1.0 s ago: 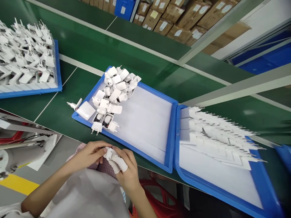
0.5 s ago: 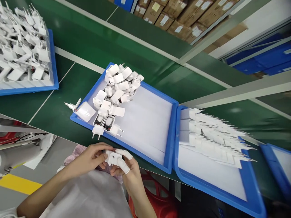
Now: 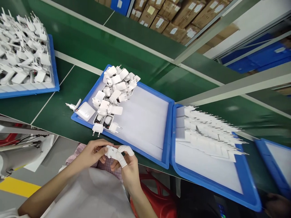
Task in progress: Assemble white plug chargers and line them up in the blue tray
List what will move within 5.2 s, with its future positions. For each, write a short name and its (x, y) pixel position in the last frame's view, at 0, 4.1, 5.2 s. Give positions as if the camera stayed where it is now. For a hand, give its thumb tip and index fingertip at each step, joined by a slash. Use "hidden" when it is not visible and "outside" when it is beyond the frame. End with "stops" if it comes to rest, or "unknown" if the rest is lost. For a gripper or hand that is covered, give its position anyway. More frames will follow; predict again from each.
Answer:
white plug charger: hidden (146, 113) (116, 202)
left hand: (111, 146)/(115, 147) (98, 155)/(105, 151) (119, 192)/(125, 188)
right hand: (116, 150)/(117, 151) (144, 115)/(149, 105) (125, 178)/(130, 169)

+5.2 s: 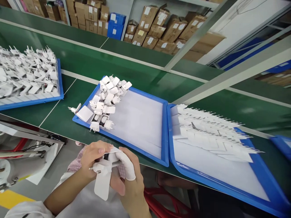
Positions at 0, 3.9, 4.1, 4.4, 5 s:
white plug charger: (105, 173) (100, 159) (103, 158) (104, 156) (105, 150)
left hand: (106, 163)/(105, 148) (90, 144)/(98, 146) (96, 145)/(102, 141) (111, 156)/(104, 145) (103, 151)/(109, 143)
right hand: (117, 163)/(119, 150) (114, 153)/(111, 145) (113, 153)/(112, 144) (111, 154)/(109, 152) (109, 158)/(111, 149)

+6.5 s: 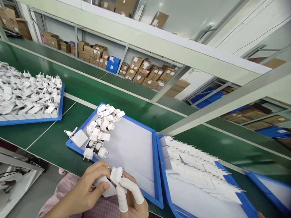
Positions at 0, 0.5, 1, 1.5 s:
white plug charger: (110, 183) (106, 184) (104, 184) (90, 179)
left hand: (109, 182)/(111, 183) (104, 190)/(106, 175) (102, 189)/(107, 177) (86, 185)/(94, 172)
right hand: (119, 185)/(118, 181) (116, 191)/(115, 179) (112, 191)/(111, 174) (97, 187)/(95, 171)

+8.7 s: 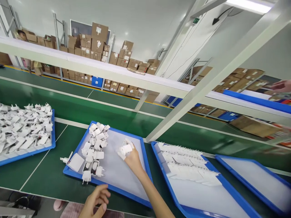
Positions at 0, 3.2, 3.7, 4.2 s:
white plug charger: (126, 149) hidden (109, 184) (111, 186)

